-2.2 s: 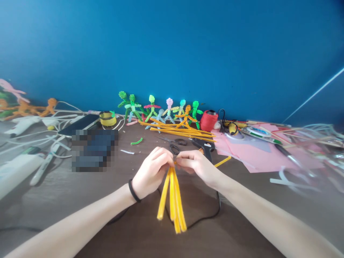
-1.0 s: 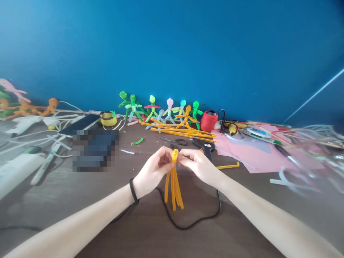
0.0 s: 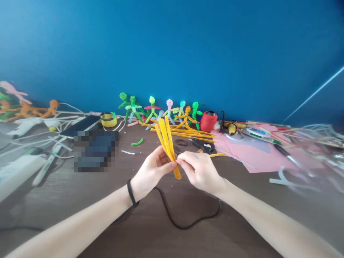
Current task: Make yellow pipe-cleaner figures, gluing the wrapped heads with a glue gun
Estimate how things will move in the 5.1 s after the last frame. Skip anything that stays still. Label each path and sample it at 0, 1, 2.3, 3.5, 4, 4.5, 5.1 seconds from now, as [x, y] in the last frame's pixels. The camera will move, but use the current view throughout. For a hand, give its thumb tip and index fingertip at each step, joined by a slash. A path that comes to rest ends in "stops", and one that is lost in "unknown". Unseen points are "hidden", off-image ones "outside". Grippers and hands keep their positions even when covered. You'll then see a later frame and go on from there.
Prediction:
yellow pipe-cleaner figure bundle: [169, 147] [163, 182] [166, 178] [168, 183] [170, 186] [173, 189] [172, 189]
left hand: [180, 163]/[176, 154] [179, 162]/[177, 171] [173, 159]/[170, 161] [179, 164]/[175, 166] [185, 171]/[177, 169] [178, 165]/[179, 167] [172, 168]/[171, 171]
right hand: [180, 160]/[180, 167] [179, 162]/[181, 168] [176, 164]/[174, 165] [178, 162]/[176, 160] [181, 164]/[175, 160] [179, 165]/[169, 157] [177, 169]/[179, 175]

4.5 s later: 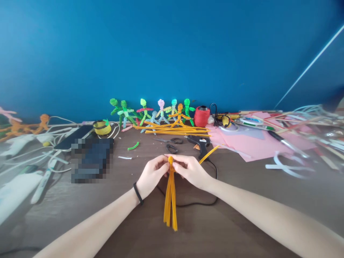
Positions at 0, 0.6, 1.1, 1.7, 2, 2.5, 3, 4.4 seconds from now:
yellow pipe-cleaner figure bundle: [171, 188] [170, 189] [172, 191] [174, 190] [175, 190] [175, 191] [176, 189] [179, 191]
left hand: [173, 165]/[175, 167] [168, 168]/[167, 171] [171, 166]/[170, 170] [172, 163]/[171, 167] stops
right hand: [174, 164]/[164, 158] [173, 169]/[176, 174] [174, 168]/[175, 171] [175, 166]/[176, 170] [175, 167]/[174, 166] stops

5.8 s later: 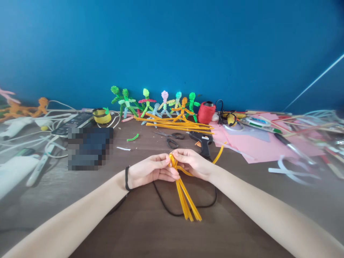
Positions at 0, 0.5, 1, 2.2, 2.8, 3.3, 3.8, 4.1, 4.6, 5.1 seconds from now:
yellow pipe-cleaner figure bundle: [180, 186] [181, 186] [181, 186] [180, 183] [177, 180] [178, 179] [177, 180] [177, 181] [178, 181] [180, 183]
left hand: [172, 161]/[174, 163] [169, 156]/[173, 162] [169, 155]/[172, 162] [169, 158]/[168, 160] [172, 156]/[169, 157] [173, 156]/[171, 158] [171, 157]/[168, 159] [168, 162]/[167, 160] [170, 158]/[170, 159] [169, 161]/[169, 162]
right hand: [172, 155]/[173, 161] [171, 156]/[172, 163] [172, 155]/[173, 164] [174, 157]/[175, 158] [173, 155]/[171, 154] [175, 156]/[171, 156] [175, 160]/[170, 160] [173, 161]/[171, 161] [175, 159]/[174, 158] [177, 162]/[175, 162]

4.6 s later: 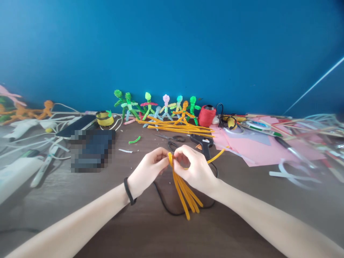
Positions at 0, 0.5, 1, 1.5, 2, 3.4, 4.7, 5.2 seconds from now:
right hand: [177, 162]/[176, 161] [178, 164]/[176, 165] [178, 165]/[177, 166] [178, 165]/[177, 163] [176, 160]/[174, 163] [173, 154]/[175, 166] [175, 159]/[179, 165] [175, 157]/[179, 166]

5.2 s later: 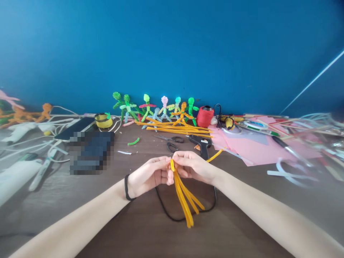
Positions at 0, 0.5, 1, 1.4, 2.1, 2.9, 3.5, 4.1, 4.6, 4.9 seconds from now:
yellow pipe-cleaner figure bundle: [180, 188] [174, 183] [170, 182] [171, 184] [172, 187] [174, 186] [174, 182] [175, 183] [178, 183] [179, 187]
left hand: [172, 160]/[173, 167] [169, 157]/[169, 161] [168, 153]/[167, 160] [169, 154]/[169, 162] [173, 158]/[171, 165] [170, 159]/[170, 165] [168, 156]/[169, 161] [169, 160]/[169, 163] stops
right hand: [173, 158]/[177, 167] [174, 156]/[175, 160] [172, 161]/[177, 161] [173, 160]/[175, 159] [173, 154]/[176, 164] [173, 156]/[176, 164] [177, 154]/[177, 159] [176, 156]/[177, 162] stops

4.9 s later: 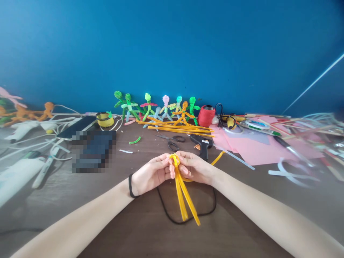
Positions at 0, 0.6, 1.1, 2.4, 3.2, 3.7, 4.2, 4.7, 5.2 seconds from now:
yellow pipe-cleaner figure bundle: [180, 185] [178, 182] [180, 181] [179, 180] [179, 172] [174, 169] [175, 171] [178, 173] [178, 173]
left hand: [172, 160]/[171, 164] [169, 155]/[172, 161] [172, 162]/[172, 162] [172, 161]/[172, 159] [175, 160]/[170, 157] [170, 154]/[171, 153] [169, 156]/[167, 156] stops
right hand: [178, 157]/[179, 163] [178, 155]/[179, 159] [178, 154]/[179, 159] [178, 153]/[179, 158] [177, 155]/[178, 151] [172, 160]/[176, 160] [172, 161]/[176, 161] [173, 160]/[177, 164] [173, 161]/[176, 165]

